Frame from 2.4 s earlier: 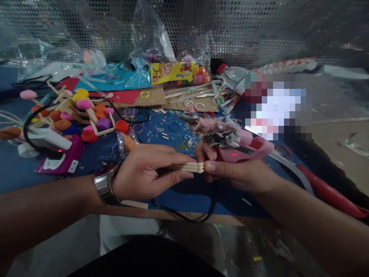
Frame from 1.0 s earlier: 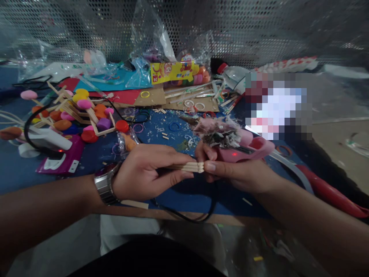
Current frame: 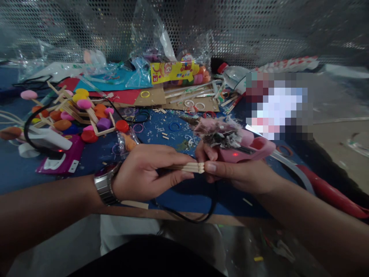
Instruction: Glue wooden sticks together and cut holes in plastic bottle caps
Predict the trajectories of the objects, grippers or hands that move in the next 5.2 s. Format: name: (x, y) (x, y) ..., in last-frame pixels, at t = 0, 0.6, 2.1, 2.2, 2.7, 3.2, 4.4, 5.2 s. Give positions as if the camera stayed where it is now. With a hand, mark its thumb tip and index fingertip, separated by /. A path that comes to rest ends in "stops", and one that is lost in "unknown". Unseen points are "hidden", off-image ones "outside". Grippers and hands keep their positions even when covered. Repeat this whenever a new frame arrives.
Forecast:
glued wooden stick assembly: (191, 167) (191, 168) (191, 167) (191, 167) (191, 167) (191, 167) (194, 157) (196, 165)
pink hot glue gun: (229, 141) (229, 141) (229, 141) (229, 141) (230, 141) (230, 141) (228, 131) (223, 129)
left hand: (194, 177)/(203, 168) (194, 177)/(202, 169) (194, 175)/(202, 169) (193, 175)/(202, 169) (194, 176)/(201, 168) (194, 177)/(201, 169) (192, 167)/(196, 157) (190, 173)/(196, 156)
right hand: (201, 168)/(213, 161) (202, 169)/(214, 162) (201, 166)/(212, 163) (201, 166)/(212, 163) (201, 167)/(213, 162) (202, 168)/(213, 162) (208, 154)/(206, 137) (200, 162)/(200, 143)

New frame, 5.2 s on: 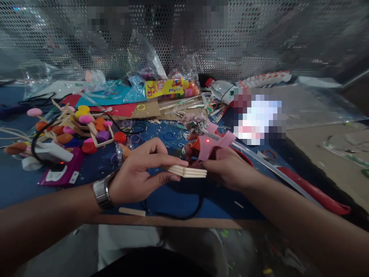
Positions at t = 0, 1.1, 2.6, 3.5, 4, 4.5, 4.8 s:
glued wooden stick assembly: (187, 172) (187, 167) (169, 141) (173, 173) (176, 176) (181, 168) (189, 163)
pink hot glue gun: (210, 138) (205, 134) (176, 130) (179, 134) stops
left hand: (182, 179)/(187, 163) (178, 171)/(185, 160) (172, 156)/(170, 161) (165, 168)/(183, 156) (169, 167)/(190, 160) (164, 156)/(178, 153) (167, 153)/(168, 161)
right hand: (192, 169)/(191, 152) (191, 146)/(195, 155) (180, 141)/(180, 140) (185, 144)/(178, 147) (184, 151)/(185, 157) (190, 144)/(190, 147) (198, 140)/(199, 141)

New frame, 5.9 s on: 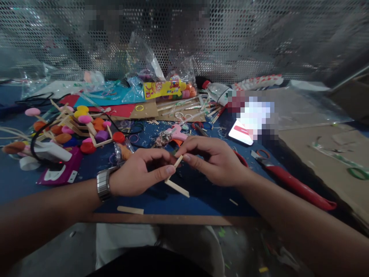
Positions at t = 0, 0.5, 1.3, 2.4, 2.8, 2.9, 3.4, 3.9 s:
glued wooden stick assembly: (173, 179) (179, 159) (177, 154) (177, 157) (176, 158) (176, 158) (176, 158) (173, 145)
left hand: (180, 168)/(175, 172) (176, 166)/(173, 162) (170, 159)/(171, 151) (172, 163)/(174, 155) (172, 163)/(173, 156) (172, 163)/(173, 157) (172, 163)/(173, 157) (168, 151)/(164, 146)
right hand: (181, 158)/(177, 158) (194, 141)/(189, 141) (184, 155)/(181, 150) (183, 158)/(179, 155) (182, 159)/(179, 157) (182, 159)/(179, 157) (182, 160)/(178, 157) (186, 149)/(182, 146)

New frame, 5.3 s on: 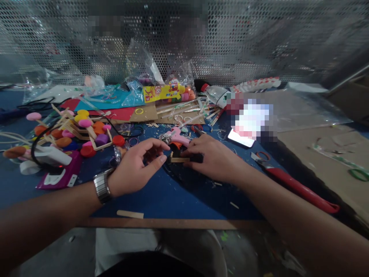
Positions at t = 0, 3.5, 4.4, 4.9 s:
clay bag with yellow label: (168, 92) hidden (168, 108) (161, 109)
left hand: (165, 156)/(168, 151) (164, 169)/(155, 176) stops

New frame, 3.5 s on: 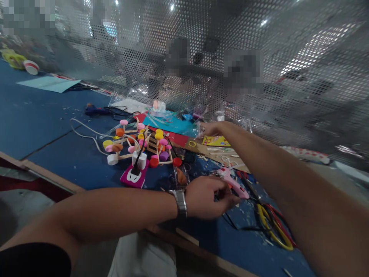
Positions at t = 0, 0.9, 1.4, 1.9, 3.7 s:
clay bag with yellow label: hidden (216, 140) (213, 140) (206, 132) (211, 136)

